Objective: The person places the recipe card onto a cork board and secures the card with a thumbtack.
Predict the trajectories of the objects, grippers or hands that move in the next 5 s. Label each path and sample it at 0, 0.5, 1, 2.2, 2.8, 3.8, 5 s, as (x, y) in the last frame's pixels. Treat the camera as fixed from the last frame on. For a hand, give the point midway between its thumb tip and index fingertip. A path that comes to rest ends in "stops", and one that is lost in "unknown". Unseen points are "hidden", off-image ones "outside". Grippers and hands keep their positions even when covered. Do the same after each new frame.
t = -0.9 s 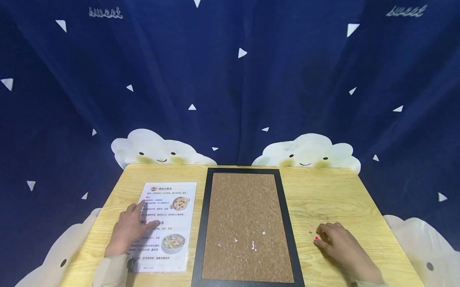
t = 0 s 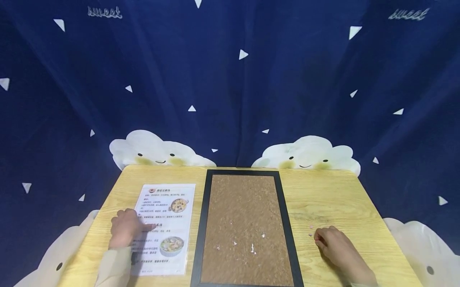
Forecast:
laminated recipe card: (156, 227) (156, 227) (161, 229) (151, 217) (170, 205) (235, 216) (246, 221)
bright pink thumbtack: (318, 238) (318, 238) (318, 238) (318, 236) (315, 233) (302, 202) (267, 178)
left hand: (147, 223) (143, 224) (142, 223) (130, 218) (145, 206) (209, 212) (219, 217)
right hand: (318, 243) (317, 243) (318, 242) (317, 240) (316, 234) (302, 206) (268, 178)

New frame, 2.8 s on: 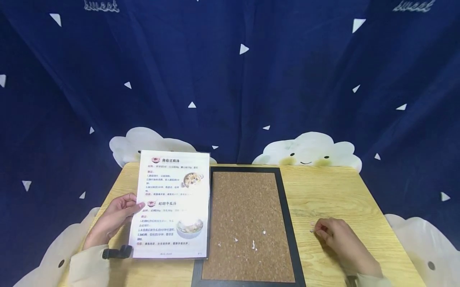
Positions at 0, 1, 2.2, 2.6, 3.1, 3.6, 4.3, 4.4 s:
laminated recipe card: (171, 203) (236, 213) (247, 218) stops
bright pink thumbtack: (316, 230) (303, 199) (268, 175) stops
left hand: (146, 204) (210, 210) (220, 215) (219, 215) (216, 215) (209, 214) stops
right hand: (317, 231) (303, 203) (269, 175) (268, 175) (268, 176) (270, 175) stops

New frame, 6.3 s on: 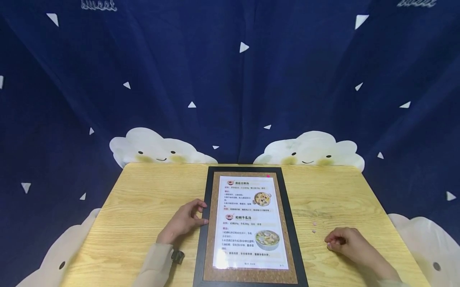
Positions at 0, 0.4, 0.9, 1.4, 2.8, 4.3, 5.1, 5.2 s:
pale pink thumbtack: (328, 243) (328, 243) (316, 224) (276, 191) (229, 176) stops
right hand: (329, 244) (329, 245) (317, 225) (279, 191) (232, 175) (281, 170) (317, 207) (317, 212)

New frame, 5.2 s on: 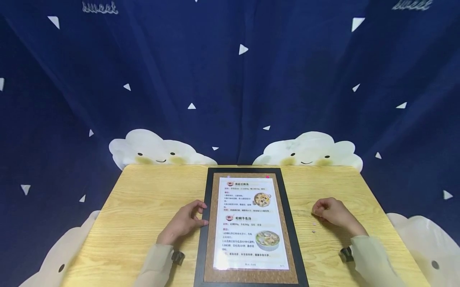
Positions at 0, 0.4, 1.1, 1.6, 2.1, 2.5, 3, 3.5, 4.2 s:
light pink thumbtack: (313, 224) (314, 223) (313, 220) (288, 231) (277, 250) (272, 265) (275, 268) stops
right hand: (316, 212) (316, 221) (315, 220) (291, 231) (278, 252) (277, 268) (281, 271) stops

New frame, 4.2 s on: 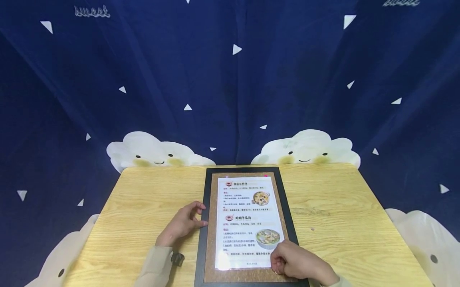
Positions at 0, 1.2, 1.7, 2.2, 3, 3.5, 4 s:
purple thumbtack: (313, 229) (313, 229) (313, 229) (313, 229) (312, 229) (312, 227) (290, 221)
right hand: (281, 272) (281, 266) (296, 234) (311, 225) (314, 231) (314, 229) (292, 223)

